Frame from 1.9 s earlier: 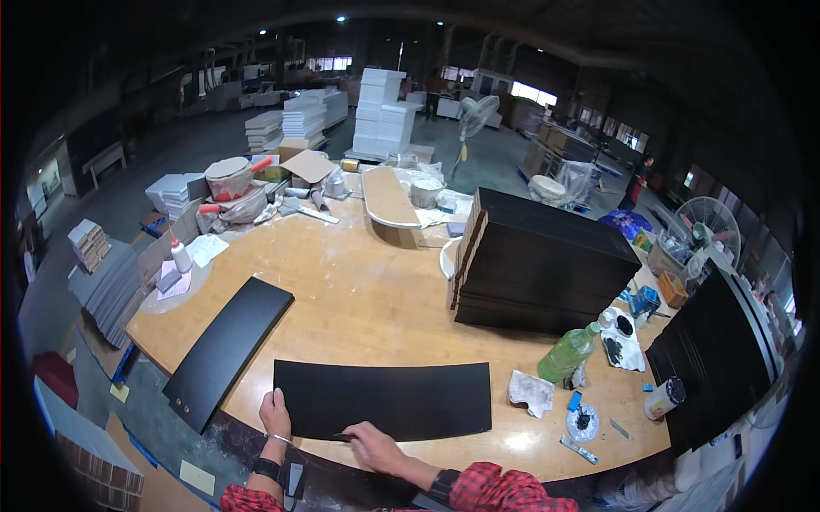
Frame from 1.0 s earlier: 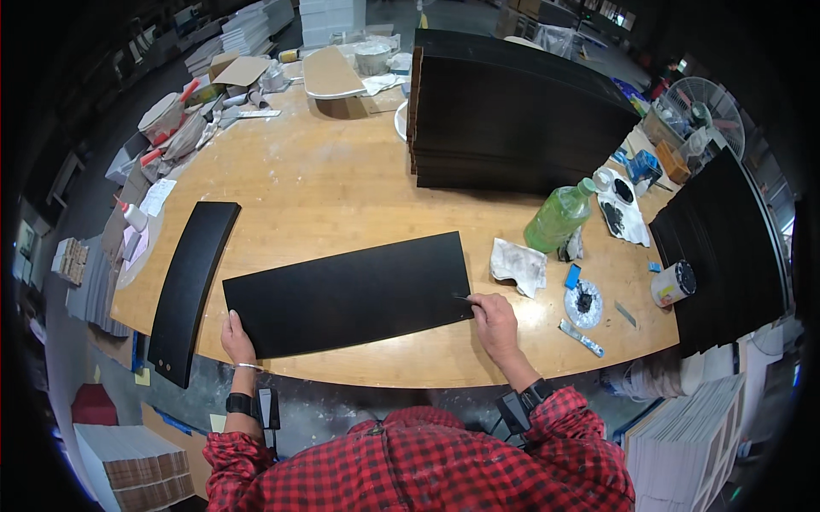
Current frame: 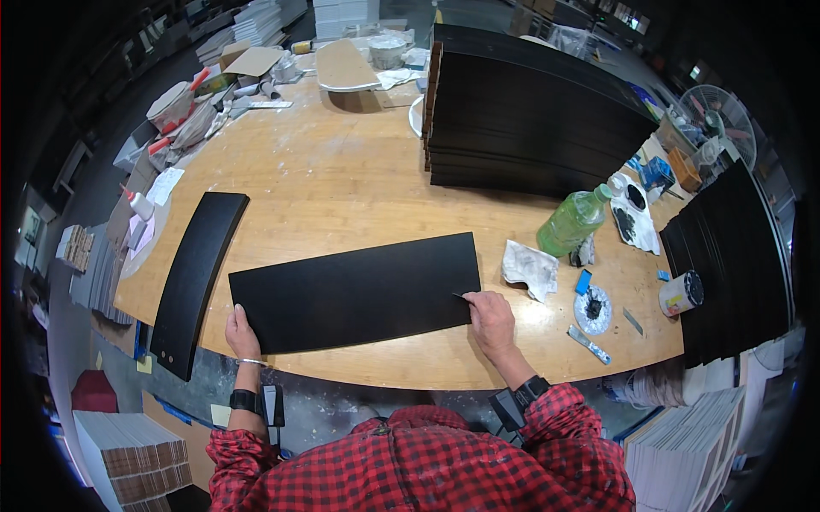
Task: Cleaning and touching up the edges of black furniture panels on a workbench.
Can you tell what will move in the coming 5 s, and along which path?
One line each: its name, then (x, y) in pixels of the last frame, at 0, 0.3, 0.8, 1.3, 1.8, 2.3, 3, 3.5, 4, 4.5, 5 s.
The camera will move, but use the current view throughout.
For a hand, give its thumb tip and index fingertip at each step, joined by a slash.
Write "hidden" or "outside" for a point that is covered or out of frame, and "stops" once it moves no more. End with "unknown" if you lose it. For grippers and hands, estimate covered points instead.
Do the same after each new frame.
thin metal blade: (461, 296) (460, 297) (460, 298) (458, 299) (445, 305) (432, 276) (383, 280) (324, 267) stops
right hand: (473, 307)/(468, 298) (475, 307)/(467, 298) (473, 308)/(468, 298) (472, 311)/(466, 301) (460, 313)/(457, 304) (444, 290)/(443, 279) (400, 288)/(396, 281) (341, 273)/(330, 266) stops

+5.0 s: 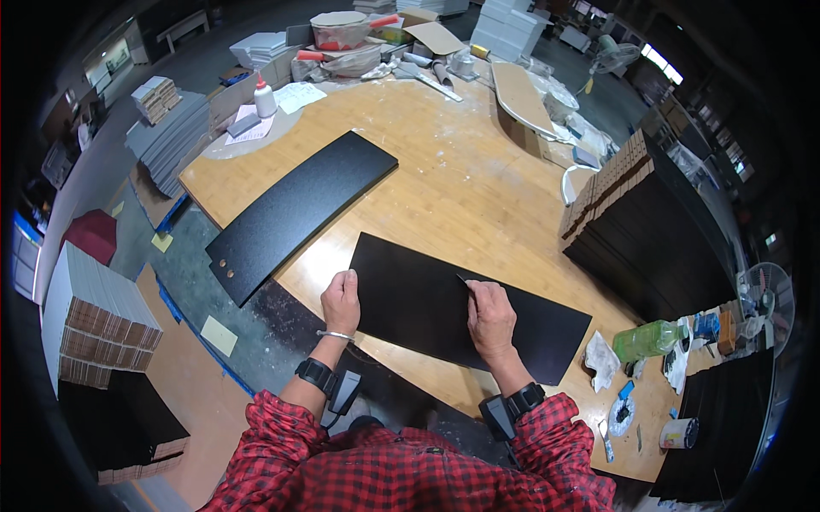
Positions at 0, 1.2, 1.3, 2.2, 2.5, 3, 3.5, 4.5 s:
black rectangular panel: (461, 315) (462, 312) (462, 312) (459, 308) (462, 314) (451, 312) (444, 312) (435, 324)
thin metal blade: (464, 280) (460, 279) (460, 279) (421, 276) (410, 278) (597, 330) (592, 349) (568, 376)
stained white rag: (601, 361) (601, 361) (601, 361) (601, 361) (601, 361) (601, 361) (601, 361) (630, 304)
left hand: (352, 270)/(352, 275) (353, 270)/(354, 276) (353, 270)/(354, 276) (348, 269)/(354, 281) (333, 269)/(342, 279) (332, 262)/(336, 270) (326, 266)/(327, 271) (312, 355)/(316, 341)
right hand: (475, 293)/(473, 284) (473, 292)/(471, 281) (473, 292)/(471, 281) (441, 288)/(437, 278) (425, 291)/(422, 284) (585, 335)/(590, 330) (575, 353)/(580, 347) (598, 316)/(592, 302)

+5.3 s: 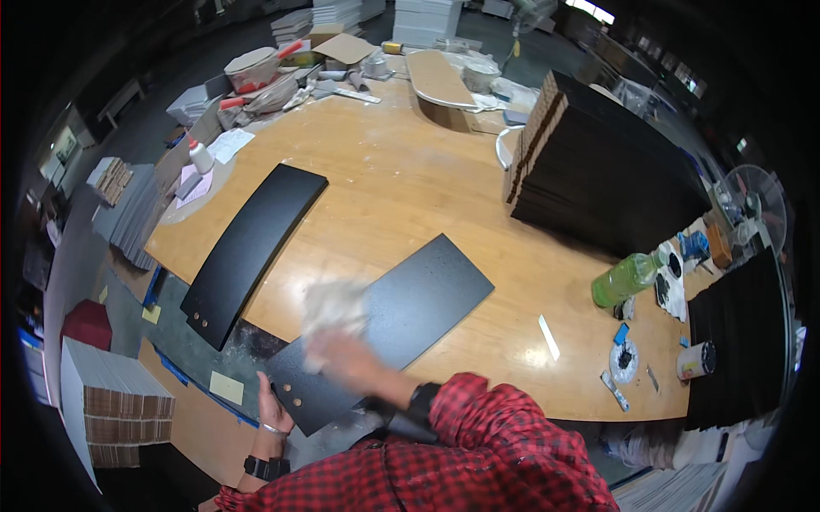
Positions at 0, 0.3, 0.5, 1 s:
stained white rag: (336, 314) (354, 338) (426, 307) (433, 286)
left hand: (258, 369)/(291, 362) (271, 362)/(281, 359) (282, 361)/(271, 355) (281, 371)/(288, 370)
right hand: (330, 357)/(321, 349) (359, 385)/(342, 374) (452, 288)/(432, 289) (418, 300)/(417, 279)

